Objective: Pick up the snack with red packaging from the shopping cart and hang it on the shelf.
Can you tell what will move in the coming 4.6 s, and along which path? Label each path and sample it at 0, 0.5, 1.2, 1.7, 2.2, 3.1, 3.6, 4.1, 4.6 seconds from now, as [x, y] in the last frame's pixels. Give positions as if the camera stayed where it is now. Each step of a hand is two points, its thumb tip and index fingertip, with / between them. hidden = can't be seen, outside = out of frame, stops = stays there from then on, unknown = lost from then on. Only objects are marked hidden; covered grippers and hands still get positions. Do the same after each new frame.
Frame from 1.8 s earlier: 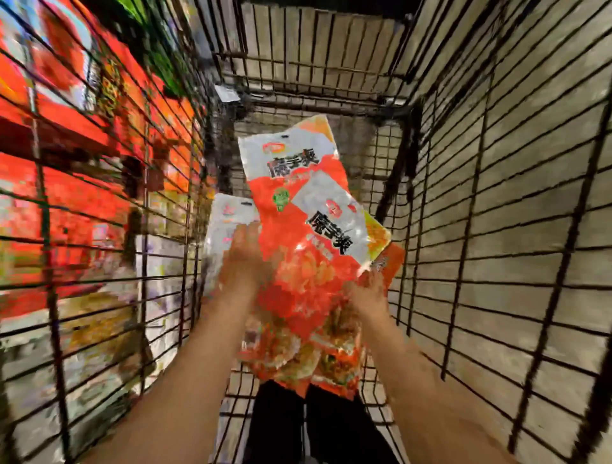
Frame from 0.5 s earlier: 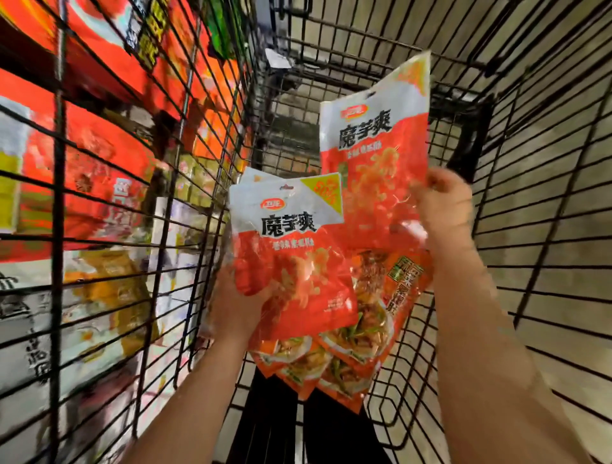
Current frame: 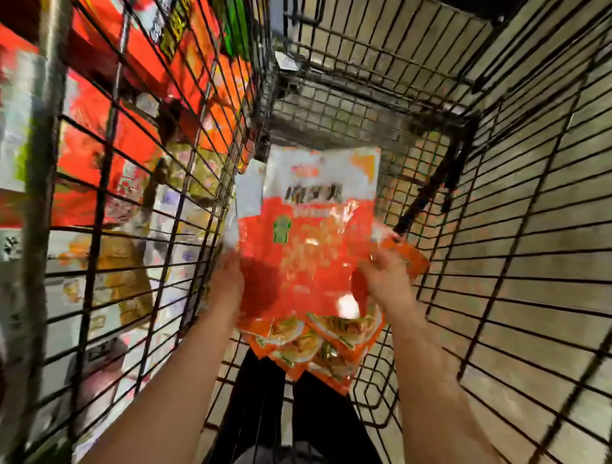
red and white konjac snack bag with yellow 50% corner: [251, 225] [251, 220] [254, 209] [247, 176] hidden hidden hidden hidden hidden
left hand: [235, 251]/[240, 254] [280, 261]/[255, 251] [308, 266]/[262, 225] [278, 277]/[246, 217] unknown
right hand: [354, 261]/[351, 250] [322, 260]/[356, 246] [323, 255]/[354, 236] [337, 256]/[354, 231] outside/[341, 397] unknown

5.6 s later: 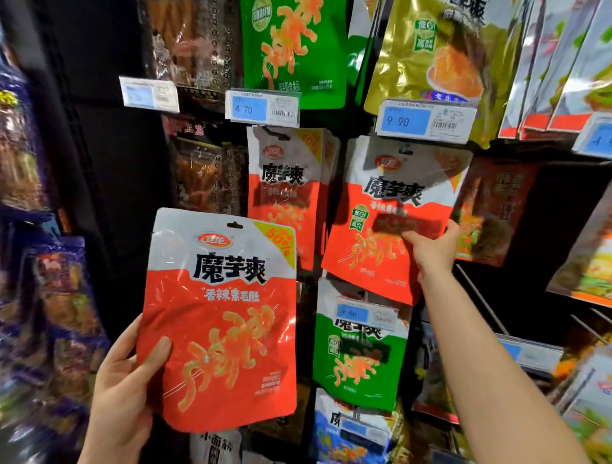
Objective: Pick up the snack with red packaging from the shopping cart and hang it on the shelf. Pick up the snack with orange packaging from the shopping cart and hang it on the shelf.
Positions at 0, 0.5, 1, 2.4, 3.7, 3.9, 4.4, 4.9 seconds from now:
red and white konjac snack bag with green label: [392, 218] [397, 216] [416, 158] hidden hidden hidden hidden hidden
red and white konjac snack bag with yellow 50% corner: [220, 320] [299, 298] [389, 275] [387, 217] hidden hidden hidden hidden
left hand: [168, 339]/[166, 307] [247, 311]/[245, 284] [339, 294]/[325, 268] [299, 316]/[288, 280] outside outside outside outside
right hand: [399, 230]/[431, 221] [436, 237]/[455, 230] [412, 295]/[452, 239] [399, 228]/[441, 212] outside unknown

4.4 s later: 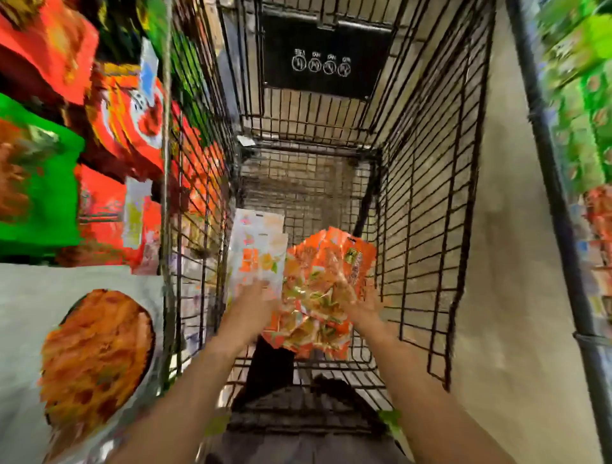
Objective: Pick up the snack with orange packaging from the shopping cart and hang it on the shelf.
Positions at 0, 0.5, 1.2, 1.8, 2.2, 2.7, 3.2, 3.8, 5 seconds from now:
white and orange shrimp-picture snack packet: [258, 228] [258, 228] [296, 228] [301, 227] [302, 220] [328, 257] [328, 262] [335, 280] [351, 324]
white and orange shrimp-picture snack packet: [260, 268] [259, 274] [291, 271] [291, 271] [289, 262] [349, 268] [330, 313] [324, 332] [290, 373]
orange snack packet: [344, 277] [344, 277] [339, 277] [340, 277] [336, 274] [359, 267] [358, 264] [319, 255] [243, 335]
left hand: [275, 305]/[271, 285] [271, 283]/[253, 279] [304, 276]/[279, 253] [287, 267]/[272, 256] [282, 253]/[274, 245] [336, 294]/[329, 278] [323, 287]/[312, 259] [327, 270]/[320, 264] [318, 403]/[292, 353]
right hand: [344, 302]/[353, 301] [323, 298]/[346, 292] [325, 292]/[345, 284] [335, 282]/[360, 279] [332, 276]/[352, 274] [329, 258]/[346, 266] [334, 276]/[354, 271] [329, 281]/[358, 281] [381, 338]/[385, 295]

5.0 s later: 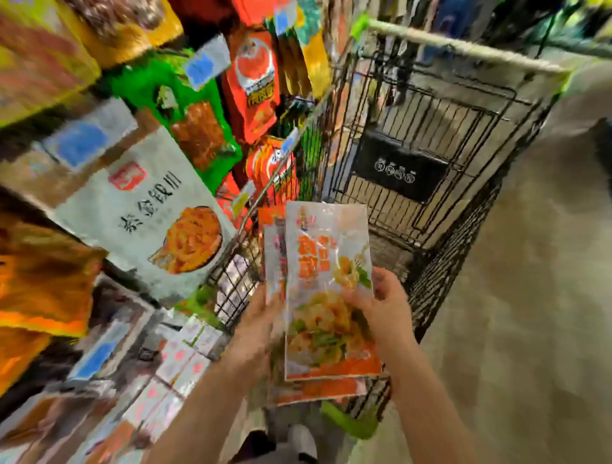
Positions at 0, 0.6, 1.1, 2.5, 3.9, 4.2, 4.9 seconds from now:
white and orange shrimp-picture snack packet: [330, 290] outside hidden hidden hidden hidden hidden
white and orange shrimp-picture snack packet: [277, 306] outside hidden hidden hidden hidden hidden
orange snack packet: [267, 254] outside hidden hidden hidden hidden hidden
left hand: [287, 291]/[287, 278] outside unknown
right hand: [342, 293]/[358, 273] outside unknown

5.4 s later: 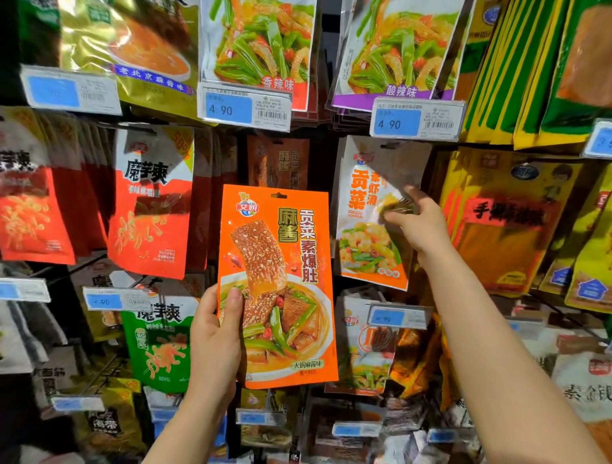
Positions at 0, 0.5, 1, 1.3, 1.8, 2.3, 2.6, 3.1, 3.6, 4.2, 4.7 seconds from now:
white and orange shrimp-picture snack packet: [380, 212] [376, 200] [376, 200] [376, 200] [376, 200] [376, 200] [376, 200] [376, 200] [376, 200] hidden hidden
orange snack packet: [277, 287] [321, 287] [258, 232] [230, 208] [201, 216] [218, 218] [235, 200] [255, 193] [252, 185] hidden hidden
left hand: [237, 286]/[247, 275] [278, 293]/[286, 282] [181, 282]/[184, 279] [151, 296]/[139, 276] [153, 301]/[145, 275] [156, 267]/[151, 240] [160, 289]/[157, 263] [163, 293]/[163, 268] [311, 319]/[320, 301] outside outside
right hand: [382, 216]/[402, 189] [351, 274]/[370, 230] [279, 257]/[294, 202] [265, 233]/[282, 183] [264, 238]/[284, 186] [276, 232]/[292, 186] [269, 217]/[292, 183] [279, 212]/[297, 179] [351, 277]/[355, 263] outside outside

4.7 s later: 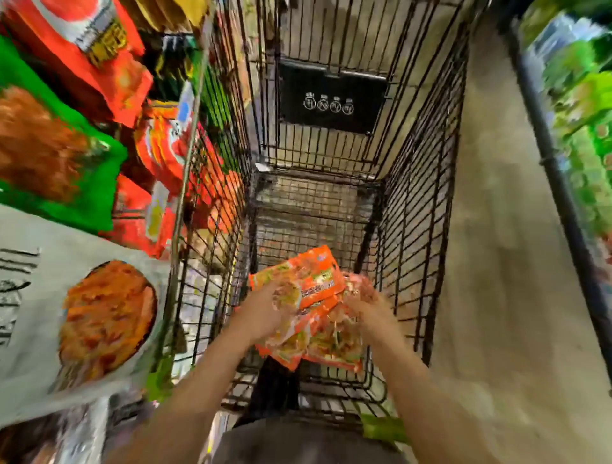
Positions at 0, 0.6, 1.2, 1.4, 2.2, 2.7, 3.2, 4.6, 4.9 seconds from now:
stack of orange snack packets: [304, 306] [306, 303] [309, 305] [313, 307] [323, 295] [313, 295] [313, 291] [332, 348] outside
left hand: [292, 302]/[284, 281] [297, 292]/[278, 278] [305, 313]/[283, 293] [306, 311]/[282, 300] [314, 305]/[300, 294] [304, 312]/[289, 293] [302, 311]/[296, 290] [270, 406]/[148, 374] unknown
right hand: [337, 292]/[344, 290] [310, 308]/[318, 310] [311, 303]/[321, 305] [324, 307]/[336, 304] [320, 306]/[348, 302] [323, 300]/[338, 307] [322, 295]/[336, 305] [383, 294]/[373, 270] outside

